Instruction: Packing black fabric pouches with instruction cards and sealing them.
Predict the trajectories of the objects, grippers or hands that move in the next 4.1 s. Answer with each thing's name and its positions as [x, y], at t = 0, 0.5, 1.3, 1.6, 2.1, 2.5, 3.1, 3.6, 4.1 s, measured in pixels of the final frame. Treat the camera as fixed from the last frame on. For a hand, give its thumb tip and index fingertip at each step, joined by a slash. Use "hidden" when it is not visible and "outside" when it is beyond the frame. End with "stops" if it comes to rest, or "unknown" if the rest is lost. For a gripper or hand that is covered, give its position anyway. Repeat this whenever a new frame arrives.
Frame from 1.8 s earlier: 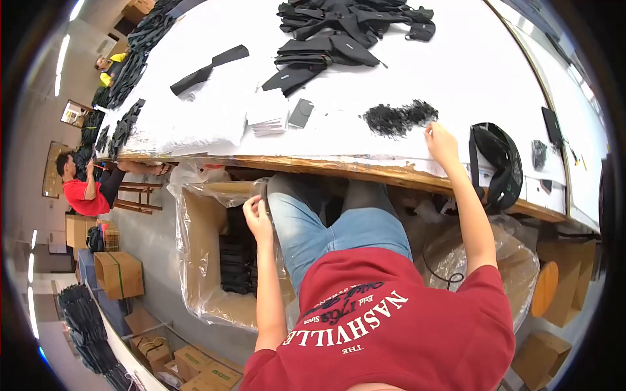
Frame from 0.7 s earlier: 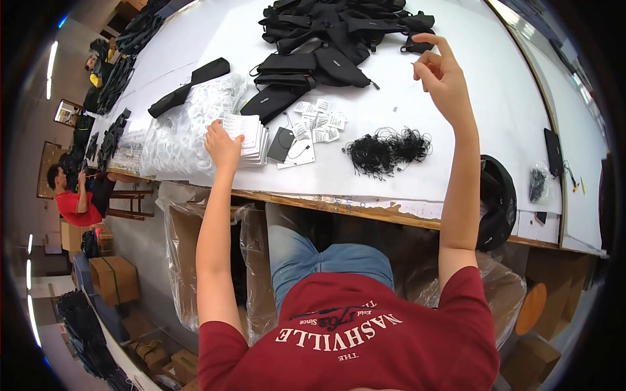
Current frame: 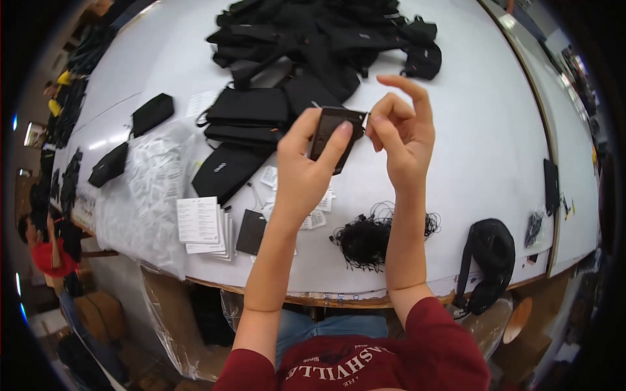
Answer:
black zippered fabric pouch: [248, 106] [248, 106] [248, 106] [249, 111] [259, 109] [284, 103] [277, 107] [288, 114] [288, 111]
black and white instruction tag cards: [335, 137] [343, 127] [340, 138] [340, 146] [324, 152] [335, 161] [310, 139] [333, 127] [335, 131]
black tag string with snap lock: [364, 117] [366, 104] [341, 121] [356, 136] [324, 140] [321, 134] [306, 124] [344, 134] [345, 135]
left hand: [347, 124]/[343, 127] [355, 120]/[354, 106] [328, 106]/[329, 113] [208, 126]/[194, 118] [230, 117]/[219, 126] [305, 135]/[314, 121] [294, 134]/[290, 123] [327, 143]/[327, 142] [330, 136]/[326, 147]
right hand: [371, 117]/[374, 77] [367, 108]/[369, 93] [345, 124]/[347, 132] [356, 138]/[357, 144] [325, 145]/[327, 151] [320, 141]/[321, 139] [318, 142]/[321, 127] [355, 119]/[354, 110] [348, 120]/[353, 109]

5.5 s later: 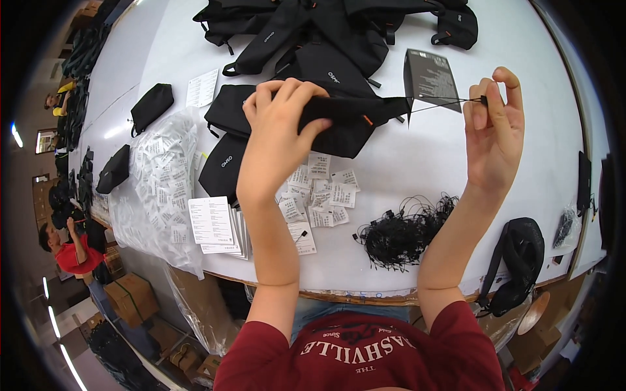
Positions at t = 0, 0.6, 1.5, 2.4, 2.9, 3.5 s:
black zippered fabric pouch: [337, 119] [351, 90] [397, 120] [390, 120] [336, 82] [361, 134]
black and white instruction tag cards: [432, 80] [458, 62] hidden hidden [452, 136] [519, 91]
black tag string with snap lock: [455, 101] [480, 88] hidden hidden [416, 115] [481, 111]
left hand: [320, 118]/[320, 99] [331, 100]/[323, 91] [373, 133]/[384, 127] [370, 139]/[370, 145] [299, 97]/[273, 98] [327, 129]/[326, 116]
right hand: [490, 86]/[487, 68] [517, 98]/[510, 78] [438, 144]/[437, 124] [427, 145]/[421, 130] [413, 143]/[419, 116] [514, 87]/[505, 81]

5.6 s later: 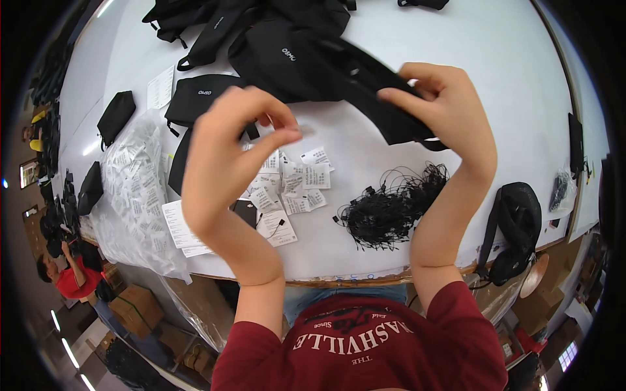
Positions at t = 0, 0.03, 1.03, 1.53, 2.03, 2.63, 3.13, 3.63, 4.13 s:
black zippered fabric pouch: [377, 93] [367, 93] [343, 45] [316, 63] [338, 83] [354, 98] [344, 135] [234, 133] [244, 122]
left hand: [292, 137]/[282, 126] [292, 127]/[281, 117] [296, 56]/[244, 14] [291, 56]/[312, 46] [326, 88]/[334, 63] [346, 89]/[354, 83] [315, 75]/[336, 60] [169, 66]/[199, 56] unknown
right hand: [389, 96]/[402, 91] [381, 99]/[395, 92] [384, 56]/[393, 71] [342, 69]/[363, 83] [389, 47]/[400, 18] [409, 22]/[411, 19] [363, 66]/[368, 65] [283, 183]/[303, 167] [322, 156]/[329, 140]

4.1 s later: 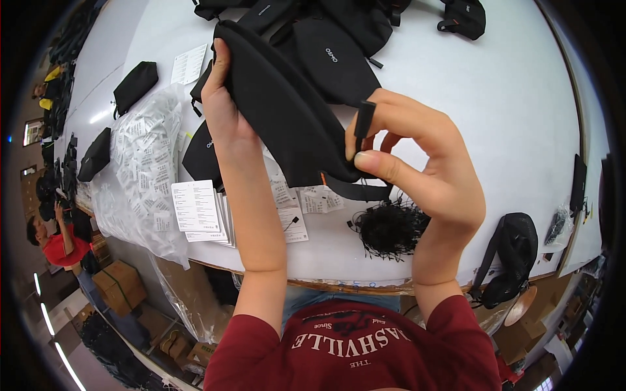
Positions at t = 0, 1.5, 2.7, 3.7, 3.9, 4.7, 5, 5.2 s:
black zippered fabric pouch: [289, 112] [368, 88] [451, 111] stops
black and white instruction tag cards: [196, 206] [196, 206] [196, 206] [196, 206] [196, 206] [293, 100] [384, 100] [369, 94]
black tag string with snap lock: hidden hidden [422, 176] [489, 96] [494, 88] [410, 69] [434, 93] [420, 84]
right hand: [361, 158]/[369, 144] [432, 78]/[443, 64] [463, 106]/[457, 89] [518, 124]/[500, 107] [543, 103]/[527, 76] [423, 67]/[413, 79] [410, 79]/[411, 84] [403, 72]/[407, 79]

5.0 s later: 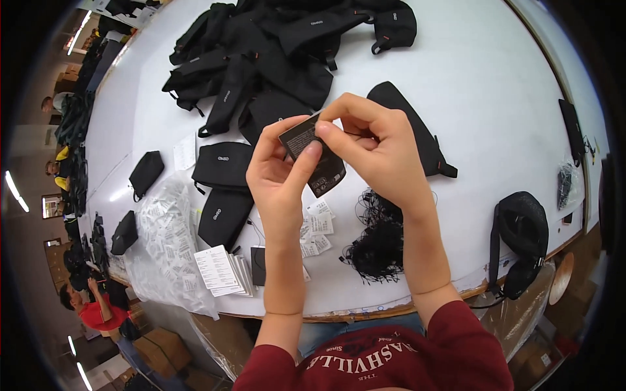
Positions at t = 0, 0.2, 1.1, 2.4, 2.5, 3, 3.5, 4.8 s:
black zippered fabric pouch: [222, 165] [222, 165] [222, 165] [221, 166] [225, 165] [247, 161] [254, 159] [230, 166]
black and white instruction tag cards: [315, 154] [303, 154] [301, 148] [305, 166] [305, 168] [283, 176] [292, 180] hidden
black tag string with snap lock: [350, 132] [336, 130] [329, 154] [326, 169] [332, 177] [298, 177] [302, 167] [284, 163]
left hand: [315, 146]/[298, 118] [304, 147]/[290, 122] [289, 165]/[300, 138] [248, 185]/[252, 170] [254, 190]/[260, 174] [267, 174]/[256, 180] [269, 171]/[266, 161] [282, 172]/[274, 170]
right hand: [324, 131]/[330, 133] [318, 128]/[325, 130] [318, 135]/[323, 135] [299, 163]/[309, 163] [302, 156]/[311, 157] [283, 170]/[287, 167] [286, 170]/[286, 165] [289, 150]/[295, 153]

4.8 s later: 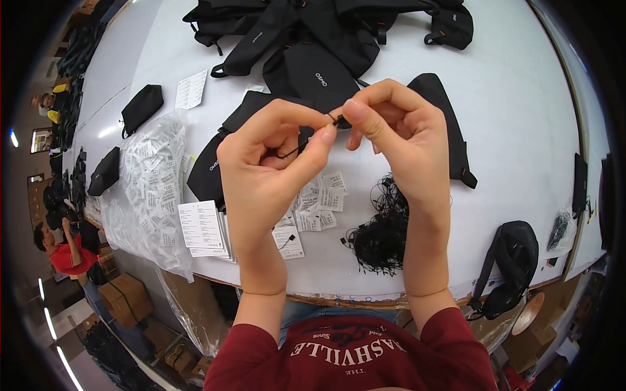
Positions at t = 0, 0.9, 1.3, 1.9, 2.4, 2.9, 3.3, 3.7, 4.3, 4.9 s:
black zippered fabric pouch: [256, 110] [286, 132] [372, 146] [387, 130] [361, 113] [296, 78] [313, 101] [373, 150] [368, 158] [342, 162]
black and white instruction tag cards: hidden hidden [375, 186] [394, 188] [394, 184] [443, 122] [510, 78] [466, 80] [431, 69] hidden
black tag string with snap lock: [333, 122] hidden hidden hidden hidden [394, 78] [433, 69] [461, 125] [445, 125] hidden
left hand: [324, 132]/[317, 128] [363, 239]/[366, 226] [335, 149]/[337, 116] [354, 149]/[361, 121] [325, 124]/[317, 107] [263, 82]/[247, 98] [292, 102]/[273, 108] [355, 151]/[335, 139] [347, 160]/[328, 145] [318, 165]/[317, 148]
right hand: [346, 110]/[346, 116] [314, 159]/[317, 139] [395, 142]/[397, 132] [433, 135]/[433, 130] [438, 191]/[429, 85] [412, 156]/[405, 84] [520, 105]/[509, 96] [469, 83]/[457, 88] [449, 66]/[429, 92] [357, 130]/[368, 118]

